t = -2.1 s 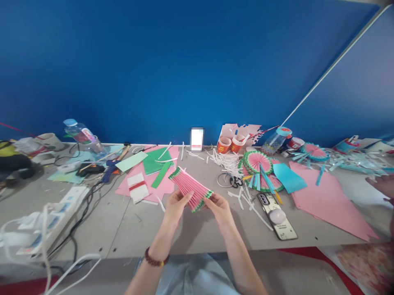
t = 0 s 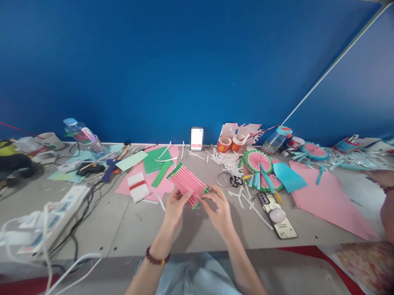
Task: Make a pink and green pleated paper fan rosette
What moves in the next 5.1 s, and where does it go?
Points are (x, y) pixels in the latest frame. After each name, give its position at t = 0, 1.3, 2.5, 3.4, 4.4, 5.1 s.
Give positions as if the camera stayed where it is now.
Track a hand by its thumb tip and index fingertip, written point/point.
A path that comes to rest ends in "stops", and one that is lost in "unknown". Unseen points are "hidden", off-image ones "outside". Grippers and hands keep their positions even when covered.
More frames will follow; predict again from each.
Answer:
pink pleated paper with green edges: (188, 185) (187, 186) (187, 187) (189, 187) (196, 193) (196, 193)

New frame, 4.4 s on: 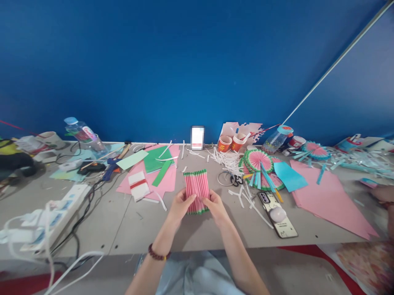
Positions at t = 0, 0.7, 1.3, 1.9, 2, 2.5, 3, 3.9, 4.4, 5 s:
left hand: (197, 194)/(196, 188) (198, 194)/(195, 187) (194, 192)/(191, 189) (194, 192)/(192, 192) (195, 192)/(193, 194) (195, 193)/(196, 193) (197, 194)/(197, 194) (197, 195)/(196, 194) (200, 197)/(199, 196) (199, 199)/(200, 196)

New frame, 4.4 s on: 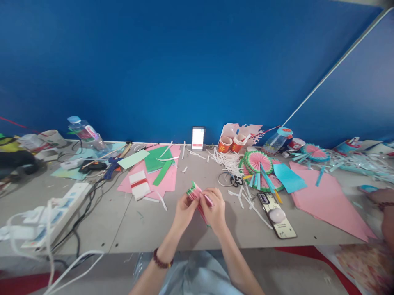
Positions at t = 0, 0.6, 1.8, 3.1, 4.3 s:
pink pleated paper with green edges: (198, 197) (198, 198) (200, 199) (193, 183) (191, 178)
left hand: (200, 197)/(199, 196) (200, 198)/(200, 196) (202, 203)/(204, 201) (194, 175)/(189, 175) (190, 173)/(187, 174)
right hand: (203, 195)/(199, 197) (203, 195)/(199, 195) (203, 193)/(200, 194) (194, 183)/(194, 180) (198, 184)/(195, 178)

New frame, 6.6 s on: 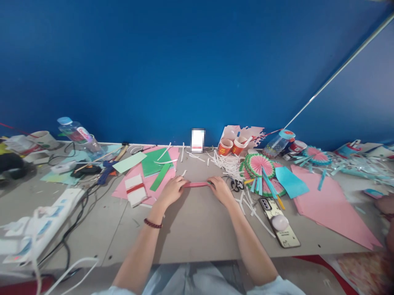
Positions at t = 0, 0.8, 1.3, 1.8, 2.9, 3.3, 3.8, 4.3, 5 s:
pink pleated paper with green edges: (197, 184) (197, 184) (199, 186) (197, 186) (198, 195) (198, 196) stops
left hand: (181, 187)/(190, 183) (182, 184)/(189, 184) (192, 188)/(192, 187) (191, 186)/(193, 185) (185, 183)/(187, 173) (188, 184)/(186, 183) (190, 184)/(192, 180) stops
right hand: (209, 184)/(206, 183) (208, 184)/(205, 185) (206, 190)/(203, 184) (202, 188)/(202, 189) (202, 186)/(200, 182) (203, 188)/(199, 181) (203, 190)/(198, 184) (198, 192)/(192, 186) (197, 191)/(192, 187)

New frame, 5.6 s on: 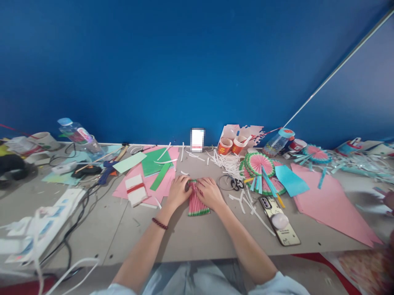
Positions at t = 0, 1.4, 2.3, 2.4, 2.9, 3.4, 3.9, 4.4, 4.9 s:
pink pleated paper with green edges: (197, 198) (197, 198) (198, 197) (197, 197) (197, 197) (198, 197) (195, 188) (195, 187) (193, 185)
left hand: (190, 186)/(192, 181) (191, 187)/(194, 182) (191, 184)/(192, 179) (192, 185)/(192, 179) (186, 180)/(184, 183) (192, 191)/(191, 193) (197, 192)/(196, 180) (195, 193)/(198, 179) (189, 190)/(196, 177)
right hand: (197, 189)/(193, 186) (197, 186)/(195, 183) (205, 185)/(200, 181) (204, 186)/(199, 182) (207, 185)/(203, 181) (207, 190)/(207, 194) (204, 193)/(202, 195) (211, 185)/(207, 189) (215, 180)/(210, 181)

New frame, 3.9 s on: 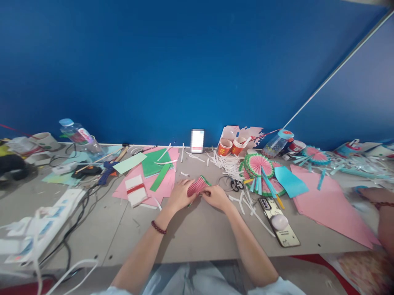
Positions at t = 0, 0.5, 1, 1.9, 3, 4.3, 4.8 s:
pink pleated paper with green edges: (195, 188) (195, 188) (193, 186) (196, 185) hidden (183, 179) (191, 180)
left hand: (197, 193)/(196, 181) (195, 194)/(198, 179) (189, 191)/(196, 178) (191, 186)/(200, 178) unknown
right hand: (204, 194)/(201, 196) (211, 186)/(207, 190) (215, 181)/(210, 182) (209, 179)/(207, 177) (210, 178)/(207, 176) (204, 184)/(201, 183) (214, 177)/(212, 175)

